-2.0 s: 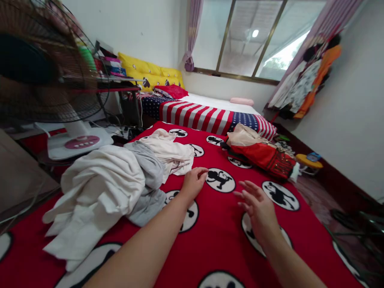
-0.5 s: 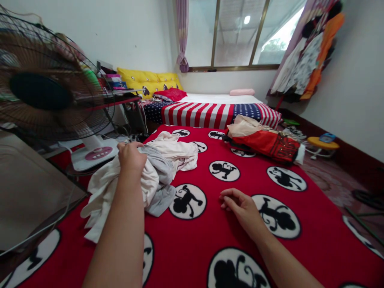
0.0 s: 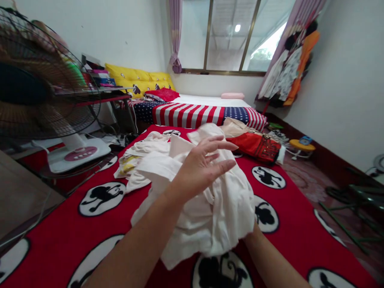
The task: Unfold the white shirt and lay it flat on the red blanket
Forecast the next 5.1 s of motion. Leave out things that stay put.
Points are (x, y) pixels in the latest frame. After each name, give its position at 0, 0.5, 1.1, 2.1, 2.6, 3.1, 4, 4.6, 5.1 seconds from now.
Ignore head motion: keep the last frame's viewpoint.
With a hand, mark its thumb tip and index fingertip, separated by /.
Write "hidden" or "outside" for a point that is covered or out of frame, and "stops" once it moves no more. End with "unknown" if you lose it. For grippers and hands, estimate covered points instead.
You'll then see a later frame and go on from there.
white shirt: (207, 204) (214, 197) (222, 187) (230, 173) (235, 184) (245, 208) (222, 200) (211, 224) (222, 212)
gray garment: (148, 177) (148, 177) (148, 177) (180, 196) (184, 187) (136, 144) (156, 154) stops
left hand: (233, 160)/(236, 148) (201, 183)/(207, 164) (204, 156)/(206, 154) (197, 181)/(196, 161) (189, 172)/(195, 163) (172, 147)/(168, 138) (209, 162)/(211, 148) (213, 202)/(213, 181) (193, 157)/(192, 155)
right hand: (228, 189)/(230, 173) (274, 182)/(242, 172) (274, 164)/(267, 163) (231, 211)/(226, 188) unknown

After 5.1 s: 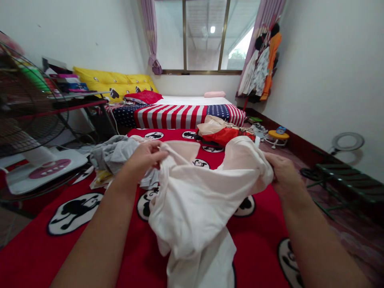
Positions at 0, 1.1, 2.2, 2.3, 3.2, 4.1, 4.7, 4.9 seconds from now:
white shirt: (201, 204) (204, 206) (187, 173) (182, 173) (230, 229) (211, 210) (213, 206) (211, 209)
left hand: (169, 156)/(169, 153) (194, 161)/(191, 162) (146, 142)/(142, 142) (136, 141)/(131, 141) (203, 172)/(202, 170) (178, 172)/(184, 166) (168, 145)/(165, 151) (170, 149)/(166, 154)

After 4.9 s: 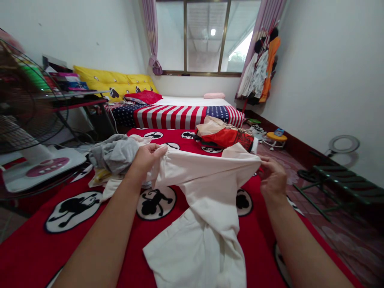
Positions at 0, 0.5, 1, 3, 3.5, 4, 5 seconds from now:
white shirt: (209, 208) (203, 221) (202, 220) (207, 213) (198, 179) (190, 197) (206, 170)
left hand: (169, 148)/(165, 153) (194, 201)/(198, 201) (193, 176)/(188, 160) unknown
right hand: (261, 160)/(257, 159) (228, 165)/(229, 157) (229, 172)/(229, 171) (229, 159)/(225, 158) (299, 139)/(305, 138) (219, 191)/(215, 182) (192, 209)/(187, 201)

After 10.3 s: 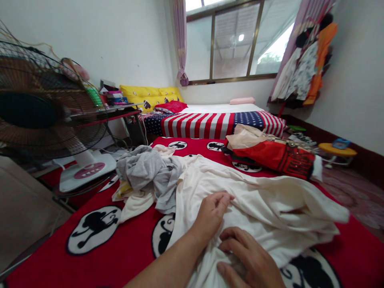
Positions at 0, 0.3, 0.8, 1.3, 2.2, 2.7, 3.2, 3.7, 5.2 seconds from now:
left hand: (230, 195)/(237, 199) (228, 194)/(236, 200) (229, 196)/(236, 200) (230, 198)/(236, 200) (230, 200)/(235, 200) (230, 202)/(236, 201) (231, 204)/(236, 202) stops
right hand: (225, 264)/(220, 254) (225, 264)/(221, 253) (225, 264)/(220, 253) (224, 262)/(220, 253) (219, 267)/(219, 255) (221, 264)/(218, 252) (222, 261)/(219, 254) (222, 261)/(218, 255) (253, 227)/(247, 212)

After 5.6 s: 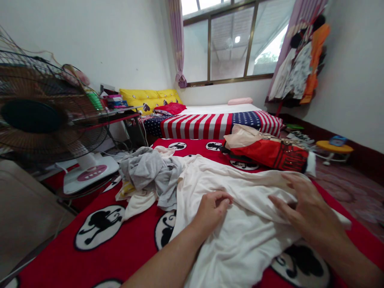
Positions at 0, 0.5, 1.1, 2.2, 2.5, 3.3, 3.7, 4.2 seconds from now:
left hand: (229, 201)/(235, 201) (228, 202)/(236, 202) (228, 202)/(236, 202) (204, 187)/(211, 183) (205, 187)/(212, 184) (206, 188)/(213, 185) stops
right hand: (273, 193)/(279, 173) (264, 202)/(265, 192) (265, 202)/(265, 193) (281, 193)/(285, 178) (278, 194)/(285, 181) (277, 196)/(277, 192) (283, 191)/(281, 182) (272, 198)/(264, 187)

